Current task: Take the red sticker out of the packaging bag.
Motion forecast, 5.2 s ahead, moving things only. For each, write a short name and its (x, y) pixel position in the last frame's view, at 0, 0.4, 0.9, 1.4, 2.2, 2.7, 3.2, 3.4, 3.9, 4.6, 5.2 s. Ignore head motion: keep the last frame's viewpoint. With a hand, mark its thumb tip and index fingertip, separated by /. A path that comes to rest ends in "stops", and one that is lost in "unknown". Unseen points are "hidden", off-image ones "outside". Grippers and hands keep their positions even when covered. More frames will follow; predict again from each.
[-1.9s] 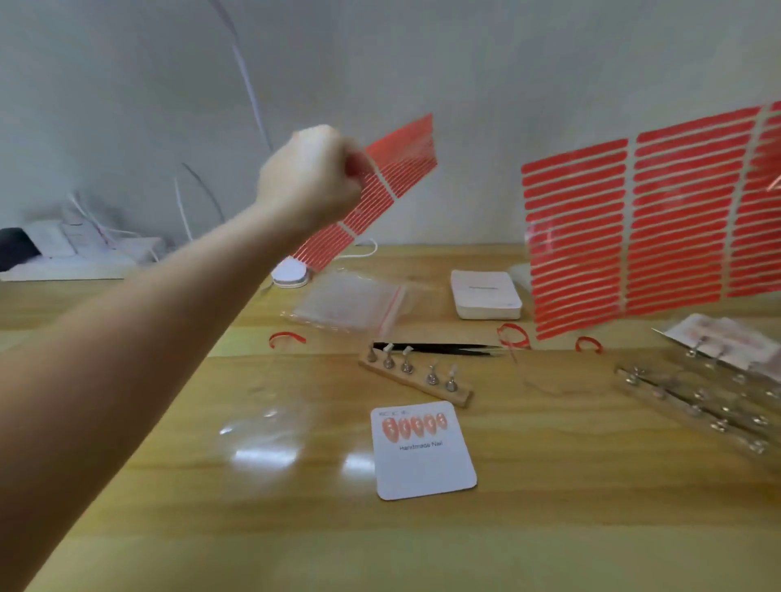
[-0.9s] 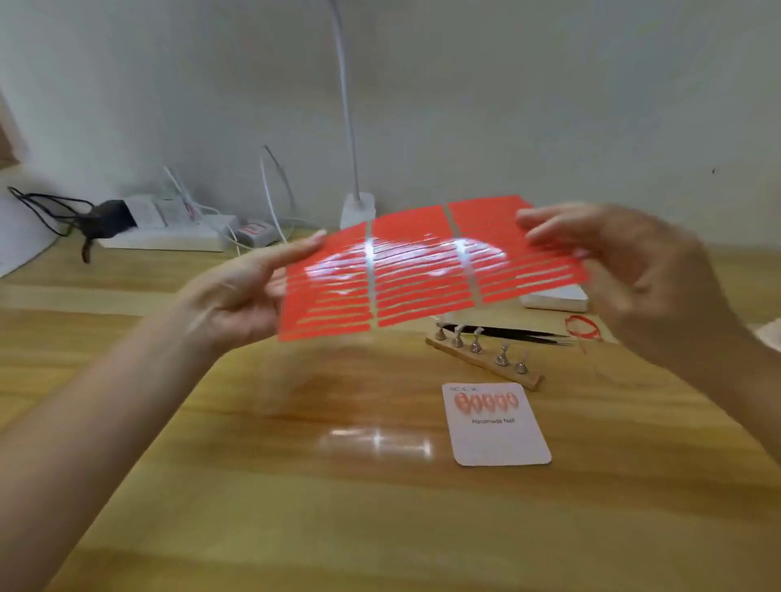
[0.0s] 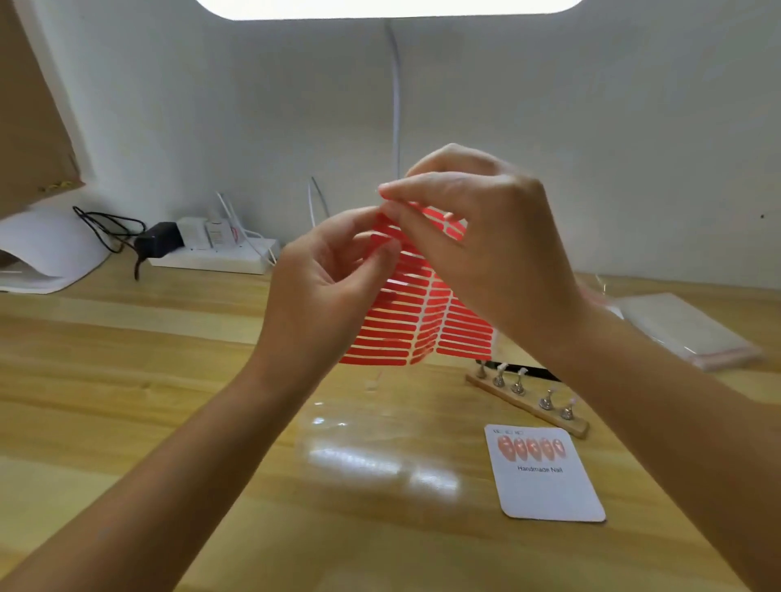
red adhesive strip sheet: (409, 305) (431, 294) (443, 301) (360, 303) (380, 407) (390, 404) stops
single red adhesive strip: hidden (407, 214) (430, 226) (592, 221) (625, 399) (591, 422) (596, 432) (600, 431) (621, 454) (569, 493) (572, 501)
left hand: (401, 239)/(414, 208) (409, 241)/(426, 211) (420, 240)/(442, 206) (296, 259)/(307, 246) (324, 352)/(315, 300) (585, 412)/(579, 430) (579, 420)/(576, 429) (572, 419)/(570, 432) (573, 442)/(570, 447) (509, 468)/(510, 493) (513, 484)/(498, 496)
right hand: (387, 194)/(382, 185) (413, 202)/(401, 193) (430, 202)/(427, 211) (606, 193)/(604, 203) (612, 374)/(610, 383) (579, 414)/(568, 418) (574, 414)/(567, 412) (582, 419)/(566, 401) (622, 448)/(595, 440) (564, 471)/(585, 498) (566, 480)/(594, 504)

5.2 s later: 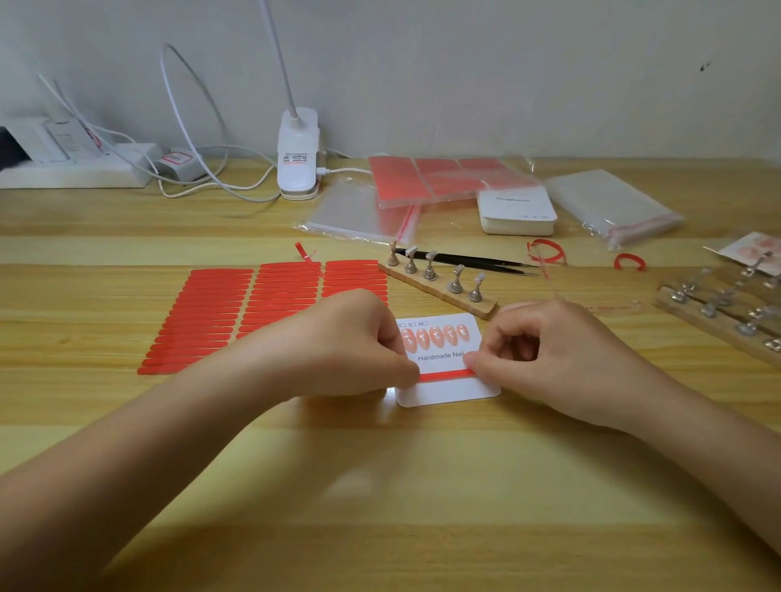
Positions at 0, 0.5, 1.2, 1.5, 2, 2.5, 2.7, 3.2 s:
single red adhesive strip: (444, 376) (447, 377) (443, 379) (472, 373) (458, 374) stops
left hand: (411, 373)/(395, 386) (411, 379)/(383, 384) (402, 370)/(375, 378) (461, 386)/(445, 399) (418, 398)/(400, 406) (418, 399)/(407, 413) stops
right hand: (463, 361)/(487, 379) (464, 362)/(489, 377) (473, 367)/(500, 365) (471, 367)/(498, 367) (476, 364)/(500, 365) (430, 377)/(486, 351) (448, 369)/(487, 351) (499, 332)/(509, 329)

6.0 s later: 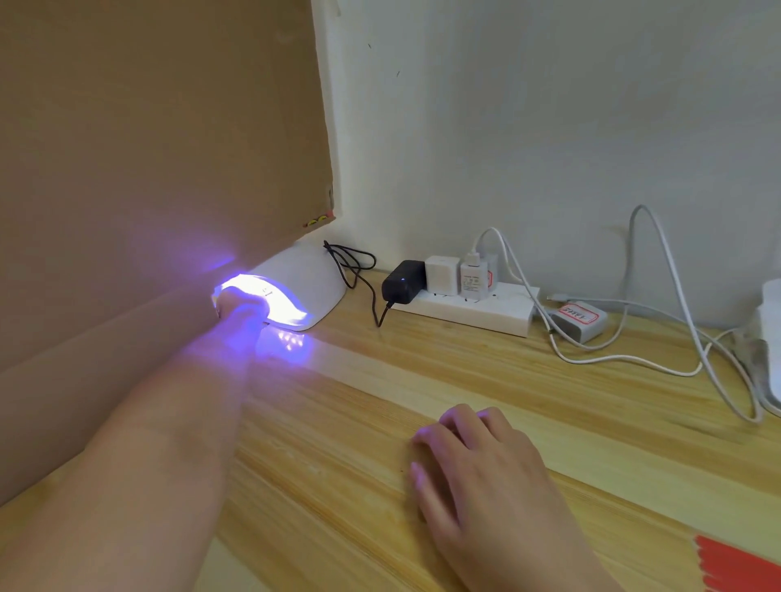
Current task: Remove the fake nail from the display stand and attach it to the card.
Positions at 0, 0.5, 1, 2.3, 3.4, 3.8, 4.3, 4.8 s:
wooden stand with pink fake nails: hidden (269, 308) (276, 371) (528, 470) hidden hidden hidden hidden
right hand: (412, 468)/(416, 474) (405, 450)/(401, 427) (442, 433)/(421, 431) (506, 425)/(487, 481) unknown

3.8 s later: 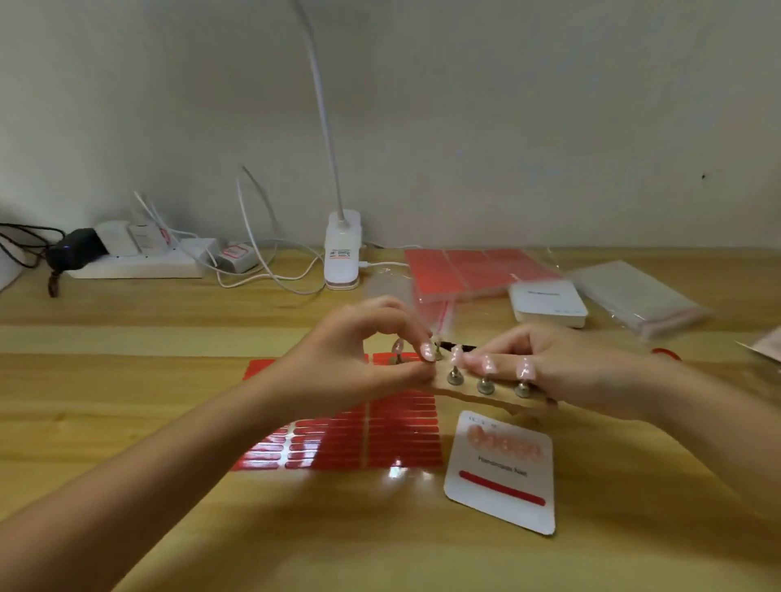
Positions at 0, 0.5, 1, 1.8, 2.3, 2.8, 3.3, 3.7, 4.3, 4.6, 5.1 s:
single red adhesive strip: (502, 488) (502, 488) (502, 488) (531, 477) (546, 422) (522, 402) (523, 411) (518, 402) (529, 407) (535, 409) (544, 413)
white Handmade Nail card: (503, 469) (503, 469) (503, 469) (526, 460) (543, 410) (515, 378) (517, 388) (524, 377) (532, 377) stops
wooden stand with pink fake nails: (461, 386) (426, 390) (409, 414) stops
wooden stand with empty metal holders: (482, 385) (482, 385) (500, 380) (492, 370) stops
metal holder with pink fake nail: (428, 356) (393, 366) (379, 397) (387, 394) stops
left hand: (437, 371)/(438, 361) (401, 399)/(403, 335) (393, 426)/(392, 369) (503, 504)/(502, 497) (525, 448)/(521, 444) (528, 395)/(530, 384) (507, 407)/(529, 395) (507, 378)/(487, 308) (558, 413)/(541, 416) (541, 413)/(534, 414) (548, 415)/(537, 415)
right hand: (454, 360)/(444, 391) (543, 326)/(525, 331) (530, 390)/(538, 383) (558, 395)/(569, 427) (582, 423)/(550, 427) (552, 397)/(550, 418) (553, 421)/(574, 451) (577, 420)/(572, 448) (561, 411)/(555, 446) (560, 413)/(557, 447) (556, 417)/(548, 439)

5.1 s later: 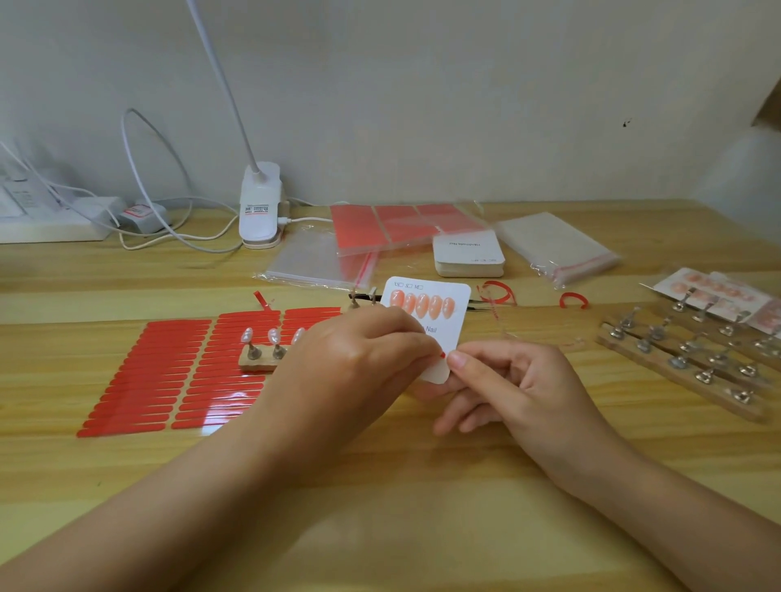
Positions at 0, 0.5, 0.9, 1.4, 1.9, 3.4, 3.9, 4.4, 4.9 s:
right hand: (441, 353)/(424, 373) (442, 353)/(423, 372) (445, 350)/(424, 373) (446, 350)/(423, 359) (443, 352)/(422, 365) (441, 358)/(434, 395) (439, 363)/(427, 389) (446, 353)/(432, 375) (444, 360)/(427, 385)

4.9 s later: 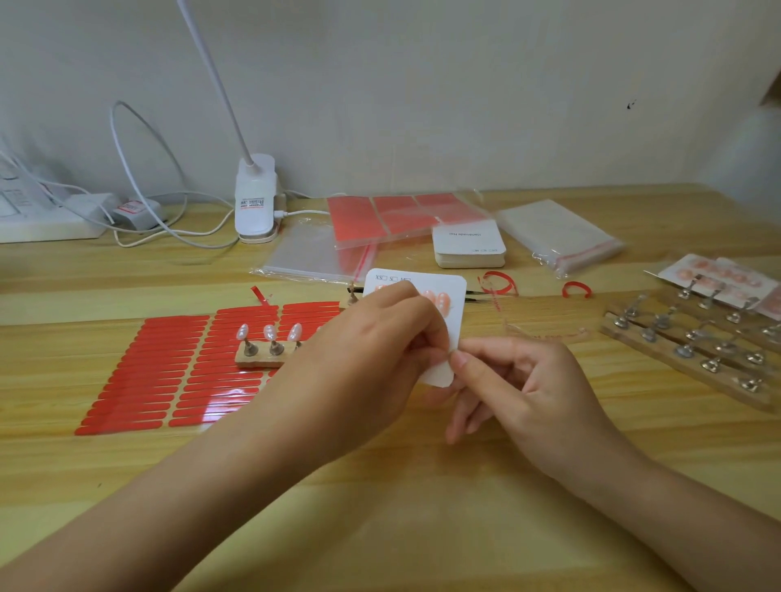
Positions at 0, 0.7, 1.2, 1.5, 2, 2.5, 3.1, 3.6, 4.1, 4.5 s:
single red adhesive strip: hidden hidden (446, 341) (442, 340) (437, 338) (431, 336) (401, 318) (172, 334) (170, 336) (167, 328)
white Handmade Nail card: (421, 315) (428, 319) (428, 306) (426, 309) (427, 315) (426, 315) (434, 309) (431, 313) (440, 384) (395, 443)
left hand: (437, 346)/(438, 352) (409, 339)/(417, 356) (427, 333)/(428, 336) (417, 348)/(426, 349) (423, 350)/(417, 353) (428, 340)/(432, 346) (380, 299)/(392, 308) (167, 325)/(166, 321) (177, 304)/(163, 331) (183, 279)/(186, 281)
right hand: (445, 355)/(427, 381) (443, 353)/(437, 391) (456, 339)/(444, 370) (454, 344)/(437, 372) (449, 348)/(438, 382) (451, 342)/(431, 364) (463, 338)/(454, 360) (472, 323)/(466, 363) (478, 387)/(481, 434) (432, 412)/(452, 439)

